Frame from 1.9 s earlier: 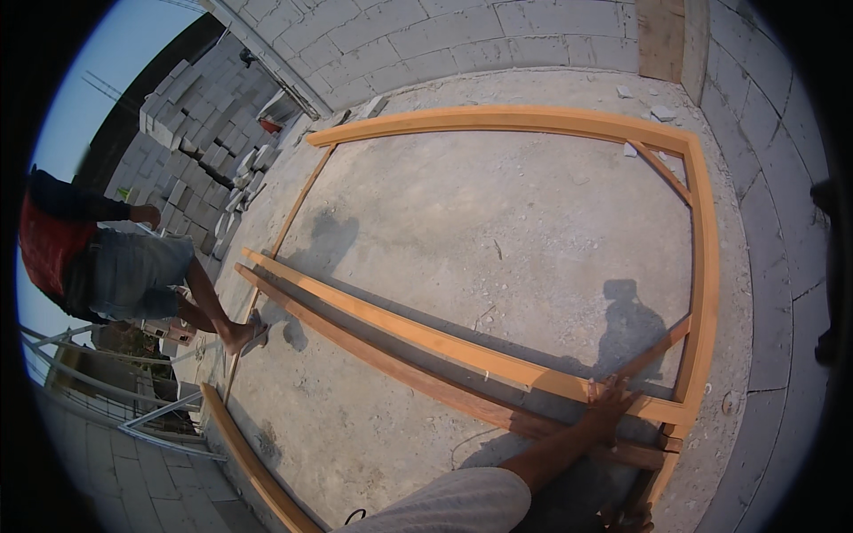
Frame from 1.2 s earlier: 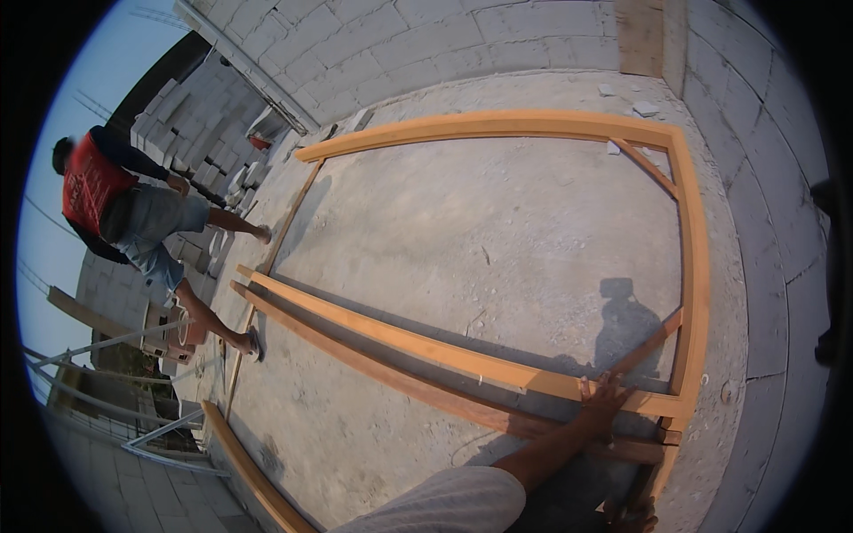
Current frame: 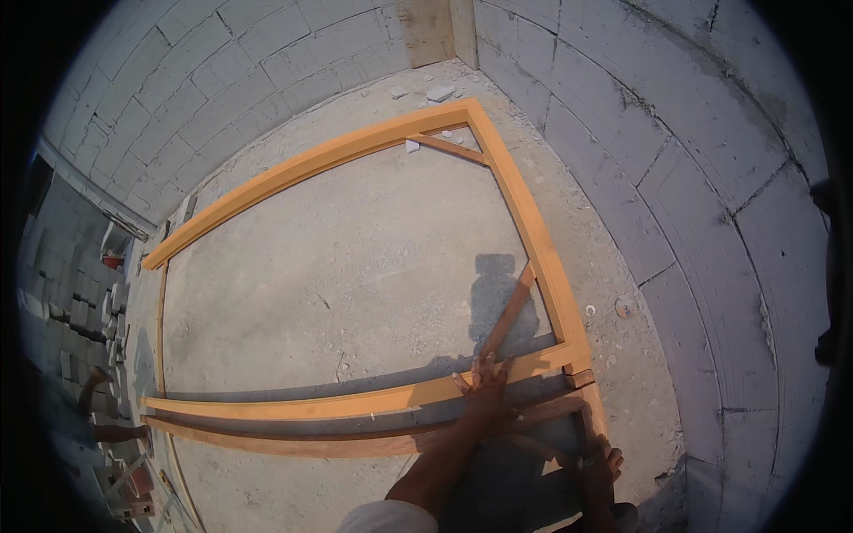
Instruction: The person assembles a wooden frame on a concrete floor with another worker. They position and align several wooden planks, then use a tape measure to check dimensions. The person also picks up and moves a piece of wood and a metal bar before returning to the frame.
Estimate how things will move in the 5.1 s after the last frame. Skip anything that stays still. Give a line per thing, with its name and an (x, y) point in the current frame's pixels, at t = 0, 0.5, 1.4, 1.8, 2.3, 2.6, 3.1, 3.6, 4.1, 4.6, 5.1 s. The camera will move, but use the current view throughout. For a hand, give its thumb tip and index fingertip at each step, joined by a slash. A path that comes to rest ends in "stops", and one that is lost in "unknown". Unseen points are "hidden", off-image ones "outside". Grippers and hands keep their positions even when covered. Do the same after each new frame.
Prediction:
left hand: (518, 420)/(510, 358) (513, 422)/(505, 358) (512, 421)/(501, 358) (514, 421)/(504, 357) (523, 420)/(514, 355) (521, 418)/(513, 356) (522, 420)/(513, 356) (525, 416)/(515, 353) (523, 415)/(513, 351) (437, 487)/(417, 467) outside
right hand: (581, 462)/(605, 442) (574, 464)/(602, 444) (573, 464)/(598, 447) (575, 464)/(599, 448) (584, 460)/(609, 441) (582, 461)/(608, 443) (584, 461)/(609, 442) (592, 453)/(615, 439) (631, 430)/(648, 419) (631, 522)/(650, 503) outside

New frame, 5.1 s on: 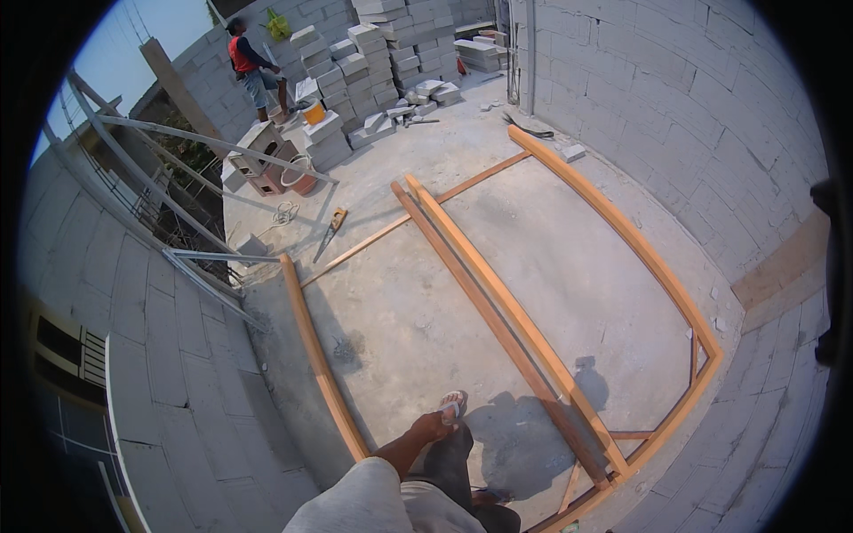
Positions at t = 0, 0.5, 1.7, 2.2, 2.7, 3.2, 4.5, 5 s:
left hand: (457, 427)/(443, 417) (341, 322)/(337, 327) (326, 271)/(325, 282) (287, 207)/(290, 215) (306, 251)/(308, 263) (294, 206)/(298, 214) (302, 212)/(303, 220) (302, 188)/(303, 197)
right hand: (578, 519)/(583, 521) (518, 381)/(528, 382) (437, 174)/(448, 179) (402, 165)/(414, 172) (408, 175)/(420, 182) (398, 151)/(411, 157) (402, 174)/(411, 181) (397, 147)/(406, 155)

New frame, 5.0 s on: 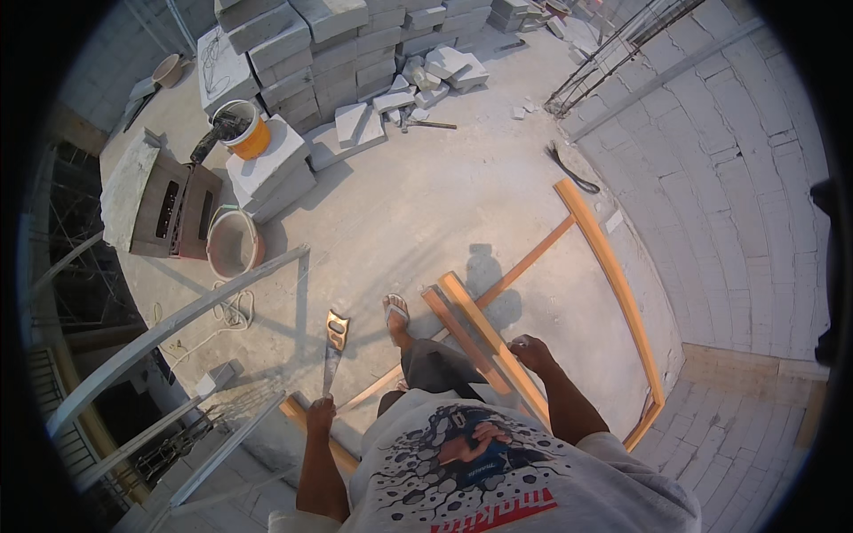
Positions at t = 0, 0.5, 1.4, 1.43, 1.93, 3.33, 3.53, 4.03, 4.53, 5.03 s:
left hand: (328, 392)/(332, 399) (330, 283)/(326, 294) (399, 141)/(391, 147) (406, 144)/(398, 148) (475, 58)/(469, 65) (474, 27)/(469, 31) (482, 27)/(477, 31) (511, 6)/(506, 9) (538, 13)/(535, 14) (567, 15)/(563, 15)
right hand: (510, 348)/(515, 348) (521, 312)/(526, 320) (515, 247)/(519, 260) (519, 240)/(524, 253) (611, 162)/(606, 172) (569, 99)/(568, 110) (570, 93)/(568, 103) (572, 44)/(572, 53) (594, 49)/(594, 59) (612, 59)/(609, 65)

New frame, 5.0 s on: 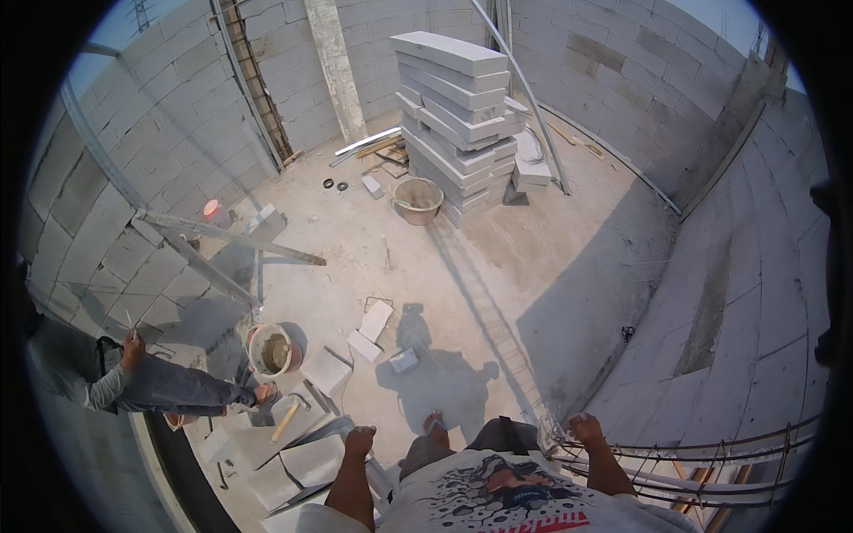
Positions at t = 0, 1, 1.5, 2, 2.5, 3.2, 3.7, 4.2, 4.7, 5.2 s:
wide cement-stained wooden board: hidden hidden hidden hidden hidden (475, 116) (475, 116) (475, 116) (474, 116) (477, 97)
left hand: (372, 429)/(370, 433) (474, 254)/(469, 262) (530, 213)/(524, 218) (581, 149)/(574, 154) (584, 139)/(578, 145) (548, 95)/(544, 101) (535, 96)/(536, 102) (520, 93)/(520, 99) (540, 98)/(541, 101) (541, 106)/(539, 109)
right hand: (567, 424)/(568, 425) (629, 269)/(628, 274) (633, 217)/(632, 224) (635, 217)/(635, 220) (646, 129)/(646, 133) (601, 112)/(603, 115) (539, 79)/(541, 82) (499, 98)/(497, 100) (479, 116)/(475, 115) (487, 94)/(484, 94)

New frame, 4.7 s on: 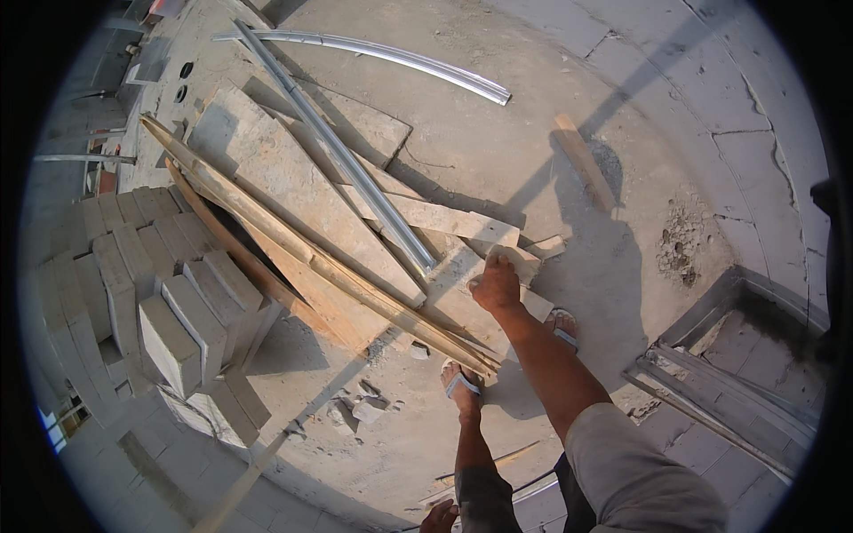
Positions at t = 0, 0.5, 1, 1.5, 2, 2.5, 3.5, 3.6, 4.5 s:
wide cement-stained wooden board: (460, 264) (400, 321) (573, 338) (741, 483) hidden hidden outside outside outside
tapered light-brown wooden plank: (253, 266) (253, 266) (253, 266) (253, 266) (253, 266) (253, 266) (253, 266) (253, 266) (327, 291)
left hand: (451, 517)/(453, 508) (416, 503)/(420, 490) (455, 491)/(452, 478) (543, 523)/(526, 498) outside outside outside outside (449, 446)/(457, 446)
right hand: (472, 284)/(489, 264) (463, 365)/(468, 349) (666, 451)/(654, 429) unknown

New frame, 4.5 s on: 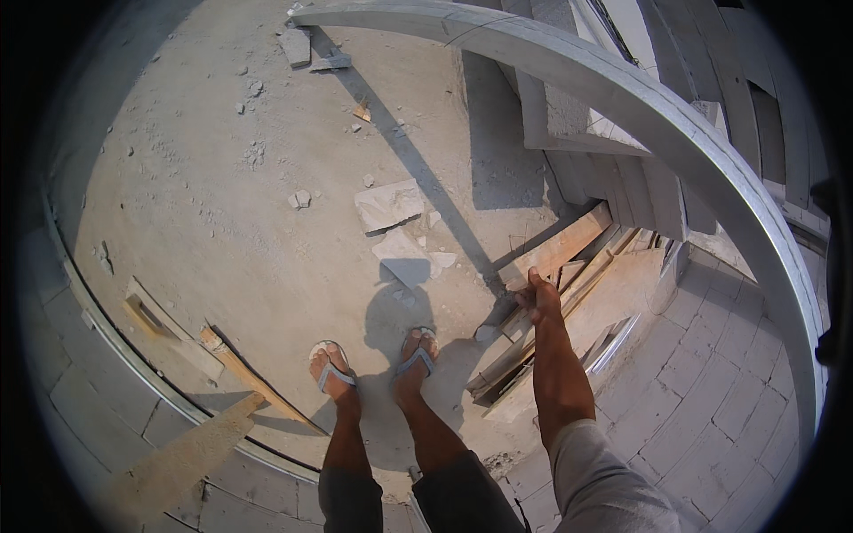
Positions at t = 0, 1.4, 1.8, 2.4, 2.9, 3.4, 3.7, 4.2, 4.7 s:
wide cement-stained wooden board: (167, 473) (151, 477) (132, 467) hidden outside hidden hidden hidden hidden
tapered light-brown wooden plank: (557, 248) (564, 286) (516, 430) (545, 452) outside (494, 524) (489, 511) outside hidden
right hand: (531, 272)/(527, 280) (557, 293)/(589, 293) (521, 417)/(517, 410) outside outside outside/(468, 532) outside/(472, 527) outside outside

